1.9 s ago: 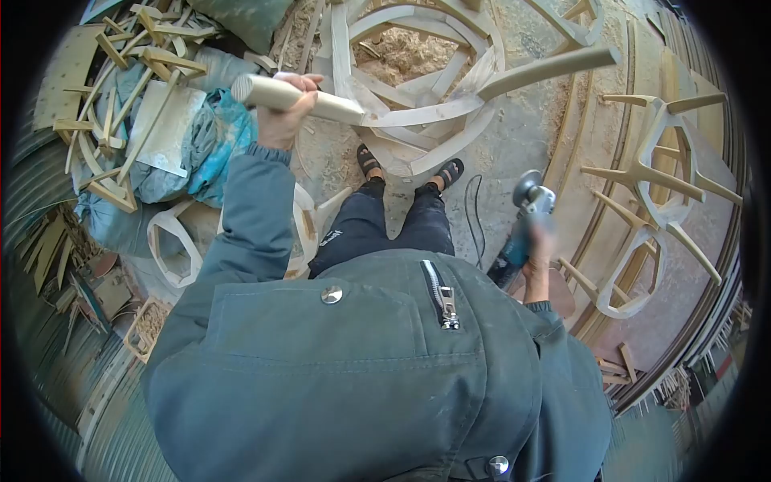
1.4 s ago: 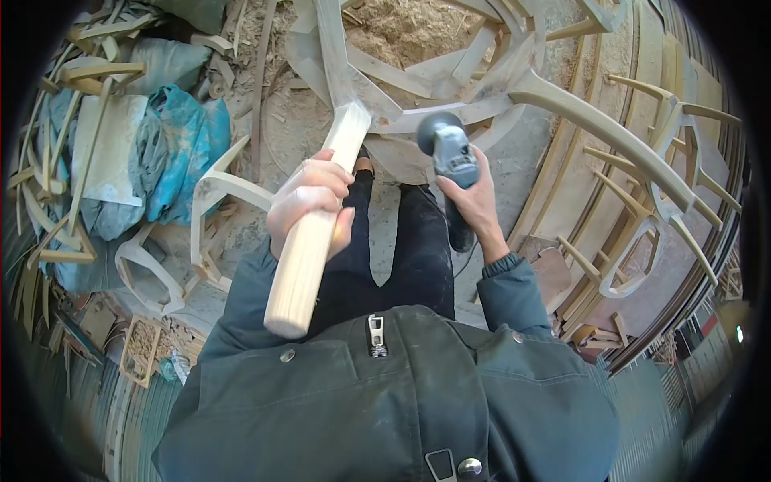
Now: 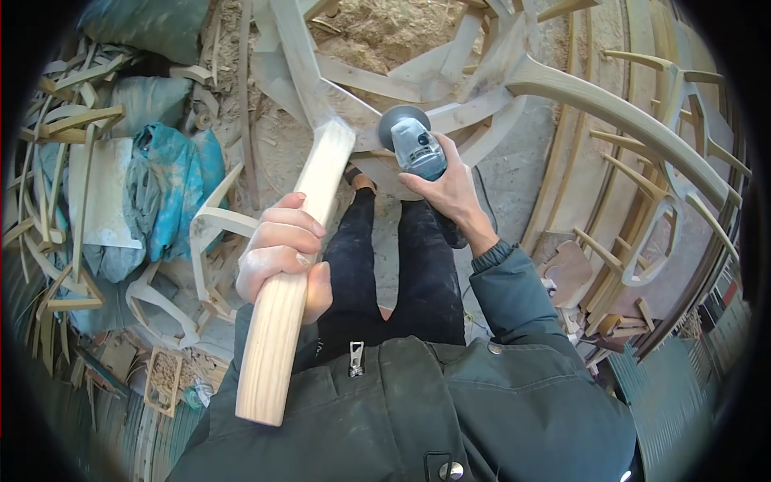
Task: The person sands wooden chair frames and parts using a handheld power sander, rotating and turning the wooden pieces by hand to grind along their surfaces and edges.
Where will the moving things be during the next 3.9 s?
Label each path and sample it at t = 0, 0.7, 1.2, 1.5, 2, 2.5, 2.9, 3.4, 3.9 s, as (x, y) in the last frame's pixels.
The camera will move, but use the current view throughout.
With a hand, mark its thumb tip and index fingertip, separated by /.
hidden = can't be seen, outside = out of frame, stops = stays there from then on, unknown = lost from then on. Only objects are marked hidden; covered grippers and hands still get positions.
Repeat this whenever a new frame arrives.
wooden chair frame: (410, 60) (449, 4) outside (439, 9) (395, 54) (465, 102) (455, 101) (457, 100) (467, 108)
teal handheld power sander: (424, 169) (492, 154) (512, 222) (544, 236) (559, 217) (510, 171) (512, 184) (521, 173) (498, 178)
left hand: (330, 265)/(298, 263) (332, 255)/(302, 252) (247, 195)/(190, 181) (169, 148)/(144, 135) (119, 133)/(105, 122) (504, 251)/(506, 234) (495, 246)/(502, 239) stops
right hand: (404, 177)/(431, 137) (483, 144)/(508, 126) (507, 221)/(523, 193) (548, 226)/(555, 209) (557, 214)/(567, 193) (500, 170)/(515, 138) (497, 191)/(514, 155) (508, 171)/(527, 144) (485, 184)/(505, 149)

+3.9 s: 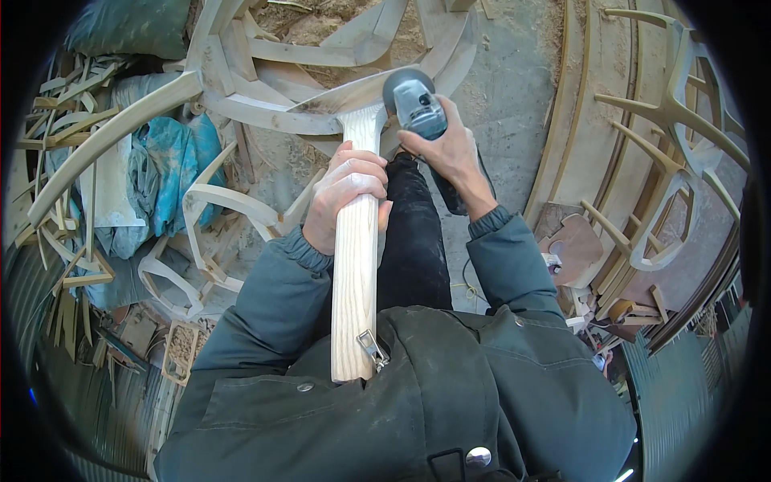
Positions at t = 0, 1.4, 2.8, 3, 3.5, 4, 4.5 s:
wooden chair frame: (320, 60) (297, 25) (251, 66) (249, 67) (253, 65) (249, 68) (240, 73)
teal handheld power sander: (425, 130) (509, 175) outside outside (424, 12) (414, 19) (497, 97)
left hand: (388, 203)/(382, 195) (342, 237)/(318, 225) (191, 265)/(181, 264) stops
right hand: (403, 136)/(437, 99) (506, 151)/(527, 134) outside outside (391, 4)/outside (377, 11)/outside (480, 48)/(485, 40)

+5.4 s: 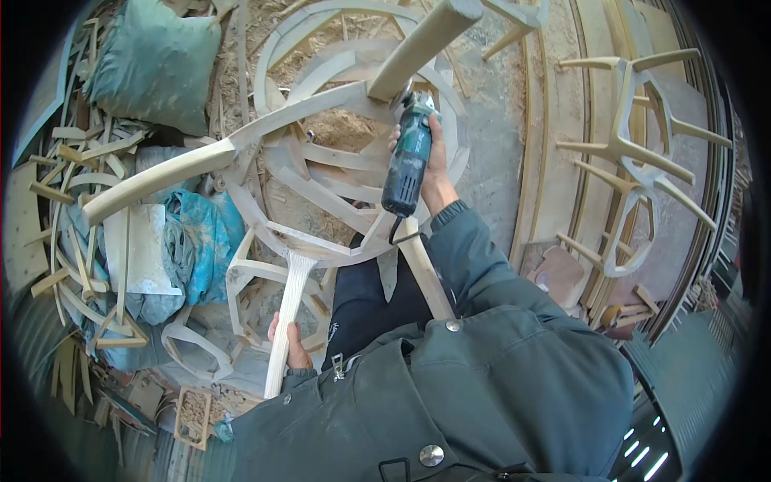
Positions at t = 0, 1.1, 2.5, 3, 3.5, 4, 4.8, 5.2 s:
wooden chair frame: (319, 175) (326, 168) (328, 196) (340, 215) (358, 220) (283, 90) (364, 61) (386, 61)
teal handheld power sander: (411, 154) (410, 150) (557, 192) (587, 276) (575, 298) (559, 318) (550, 323) (550, 324)
left hand: (289, 324)/(273, 318) (291, 324)/(274, 319) (312, 314)/(300, 309) (452, 300)/(450, 294) (450, 330)/(446, 318) unknown
right hand: (436, 116)/(401, 125) (431, 112)/(405, 120) (586, 167)/(553, 156) (617, 266)/(600, 250) (603, 293)/(588, 279) (588, 313)/(574, 299) (574, 323)/(563, 308) (575, 325)/(562, 310)

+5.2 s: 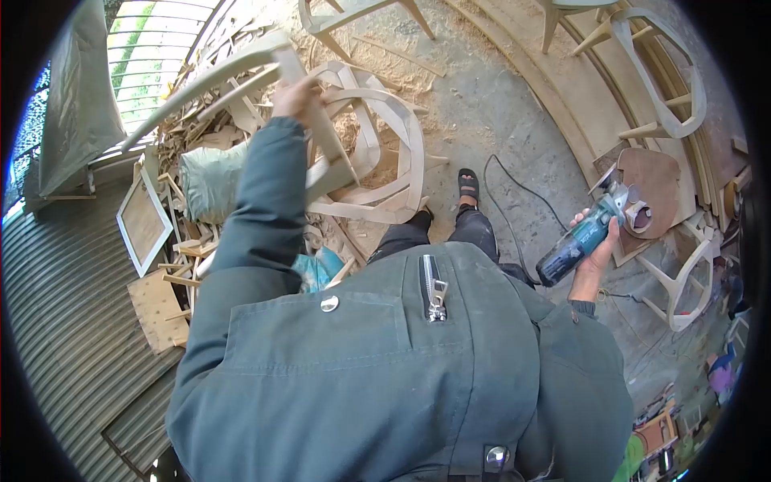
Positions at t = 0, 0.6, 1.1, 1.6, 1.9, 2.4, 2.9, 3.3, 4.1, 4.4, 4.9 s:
wooden chair frame: (295, 114) (237, 150) (293, 103) (282, 107) (279, 102) (283, 99) (287, 102) (299, 103) (309, 114) (307, 114) (318, 120)
teal handheld power sander: (583, 235) (572, 235) (564, 242) (561, 231) (538, 190) (400, 11) outside (375, 0) (410, 15) stops
left hand: (319, 79)/(306, 75) (59, 211)/(67, 204) (209, 204)/(216, 199) (206, 190)/(214, 186) (207, 182)/(212, 177) (211, 178)/(217, 173) (210, 167)/(220, 155) (224, 162)/(236, 140) (228, 167)/(238, 140) (234, 175)/(239, 146) (237, 178)/(242, 144)
right hand: (617, 219)/(593, 209) (607, 212)/(582, 205) (591, 209)/(567, 211) (577, 214)/(557, 213) (558, 140)/(534, 146) outside outside outside outside outside outside/(386, 3)

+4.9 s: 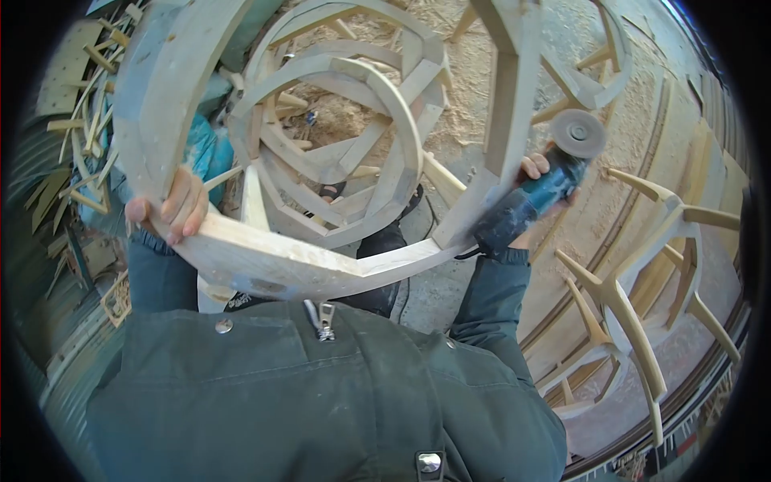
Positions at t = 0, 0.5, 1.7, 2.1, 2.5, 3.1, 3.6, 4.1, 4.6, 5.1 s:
wooden chair frame: (328, 127) (275, 119) (163, 218) (144, 219) (147, 196) (126, 178) (111, 183) (116, 175) (114, 160) (130, 141)
teal handheld power sander: (538, 193) (560, 278) (398, 321) (368, 314) (333, 308) (158, 430) (74, 274) (105, 324) (65, 206) (135, 28)
left hand: (141, 210)/(176, 159) (76, 156)/(126, 111) (111, 165)/(133, 150) (99, 142)/(119, 133) (105, 137)/(125, 130) (82, 147)/(101, 130) (85, 147)/(100, 137) (91, 147)/(103, 134) (85, 159)/(100, 136) (92, 155)/(102, 141)
right hand: (576, 194)/(556, 146) (607, 292)/(596, 222) (459, 378)/(444, 265) (442, 426)/(408, 237) (375, 355)/(367, 238) unknown

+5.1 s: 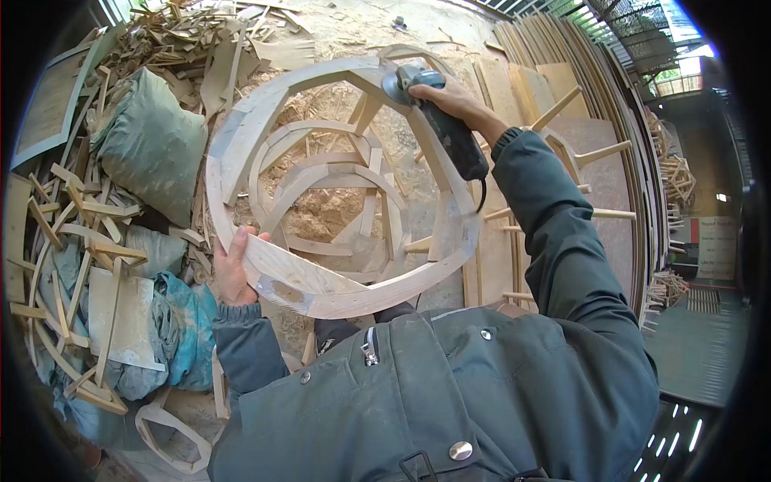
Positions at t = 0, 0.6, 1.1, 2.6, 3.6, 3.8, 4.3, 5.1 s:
wooden chair frame: (343, 187) (335, 185) (334, 184) (345, 206) (476, 175) (448, 126) (370, 193) (383, 223)
teal handheld power sander: (437, 118) (447, 128) (417, 85) (495, 287) (520, 306) (510, 308) (522, 305) (513, 282)
left hand: (243, 229)/(237, 223) (240, 232)/(236, 228) (240, 232)/(236, 229) (236, 230)/(240, 229) (496, 52)/(487, 60) (492, 34)/(475, 34) (351, 252)/(375, 228) (437, 301)/(434, 287)
right hand: (412, 89)/(417, 89) (424, 105)/(432, 103) (389, 65)/(397, 63) (486, 283)/(503, 251) (529, 292)/(521, 291) (517, 297)/(510, 299) (524, 294)/(520, 294) (518, 260)/(509, 264)

